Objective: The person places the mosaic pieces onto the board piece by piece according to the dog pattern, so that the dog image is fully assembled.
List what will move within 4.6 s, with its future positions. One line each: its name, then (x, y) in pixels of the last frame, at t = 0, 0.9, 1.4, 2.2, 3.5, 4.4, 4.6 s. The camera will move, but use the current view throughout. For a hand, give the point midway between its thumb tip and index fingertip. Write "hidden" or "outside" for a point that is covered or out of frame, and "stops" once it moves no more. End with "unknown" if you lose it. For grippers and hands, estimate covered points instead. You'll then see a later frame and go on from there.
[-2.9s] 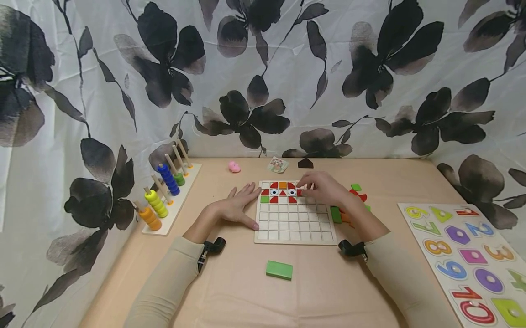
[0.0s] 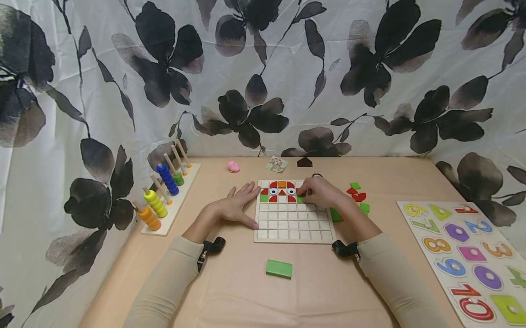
red quarter-circle mosaic piece: (362, 196) (362, 196) (362, 196) (304, 188) (262, 206) stops
right hand: (298, 198) (356, 188) (361, 197) (304, 186) (259, 207) (337, 185) (347, 186)

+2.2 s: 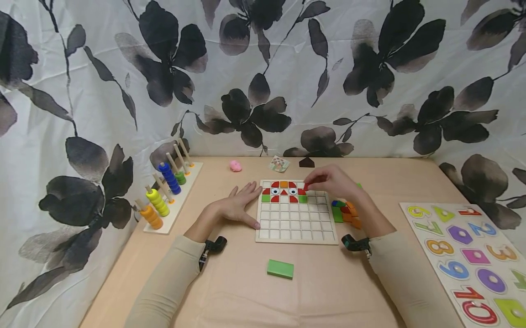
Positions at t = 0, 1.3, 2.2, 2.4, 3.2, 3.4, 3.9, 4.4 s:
red quarter-circle mosaic piece: (307, 188) (264, 206) stops
red quarter-circle mosaic piece: (354, 192) (354, 192) (354, 192) (354, 192) (356, 194) (357, 196) (327, 183) (276, 206)
right hand: (306, 186) (261, 207) (339, 185) (349, 187) (356, 194) (357, 195) (324, 183) (272, 204)

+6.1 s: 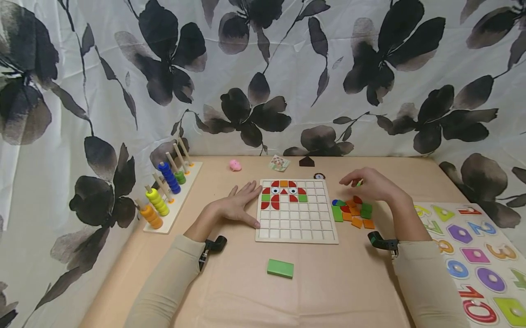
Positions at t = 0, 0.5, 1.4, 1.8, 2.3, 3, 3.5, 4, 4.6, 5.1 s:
orange square mosaic piece: (351, 203) (351, 203) (311, 188) (285, 202) stops
red quarter-circle mosaic piece: (358, 200) (358, 200) (358, 200) (358, 200) (358, 200) (358, 200) (358, 200) (357, 194) (319, 189) (295, 202)
right hand: (343, 189) (350, 203) (310, 187) (283, 201) (282, 204) (312, 184) (356, 191) (354, 194) (319, 190) (294, 203)

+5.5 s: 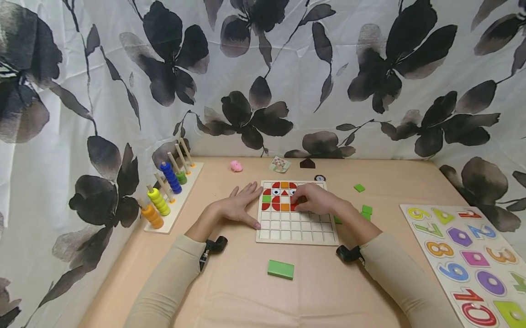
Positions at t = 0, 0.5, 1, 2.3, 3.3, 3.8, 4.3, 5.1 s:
red quarter-circle mosaic piece: (346, 211) (346, 211) (345, 211) (313, 201) (304, 208) stops
green square mosaic piece: (359, 188) (359, 188) (359, 188) (359, 188) (359, 188) (360, 187) (360, 186) (312, 190)
right hand: (292, 208) (314, 191) (346, 208) (311, 200) (302, 209) (320, 185) (357, 185) (312, 193)

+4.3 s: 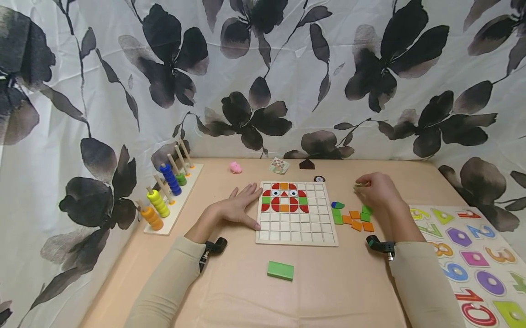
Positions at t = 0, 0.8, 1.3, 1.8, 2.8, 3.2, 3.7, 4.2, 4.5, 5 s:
green square mosaic piece: (359, 186) (311, 190) (283, 217) stops
orange square mosaic piece: (355, 215) (355, 215) (355, 215) (355, 215) (355, 215) (354, 215) (330, 200) (296, 215) stops
right hand: (356, 185) (311, 193) (282, 222) (283, 223) (344, 205) (352, 217) (329, 201) (293, 215) stops

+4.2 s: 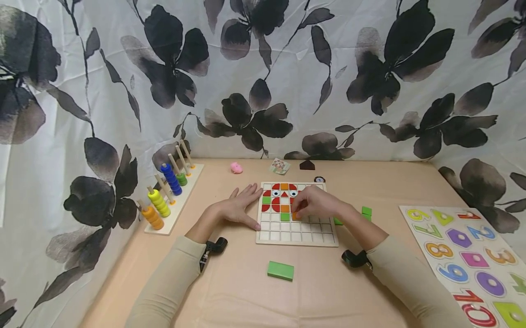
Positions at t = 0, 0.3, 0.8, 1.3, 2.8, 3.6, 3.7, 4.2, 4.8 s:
orange square mosaic piece: (347, 220) (347, 220) (347, 220) (347, 220) (327, 205) (305, 217) stops
right hand: (293, 216) (291, 218) (291, 219) (315, 210) (325, 206) (303, 217) (303, 217) (303, 221) (343, 220)

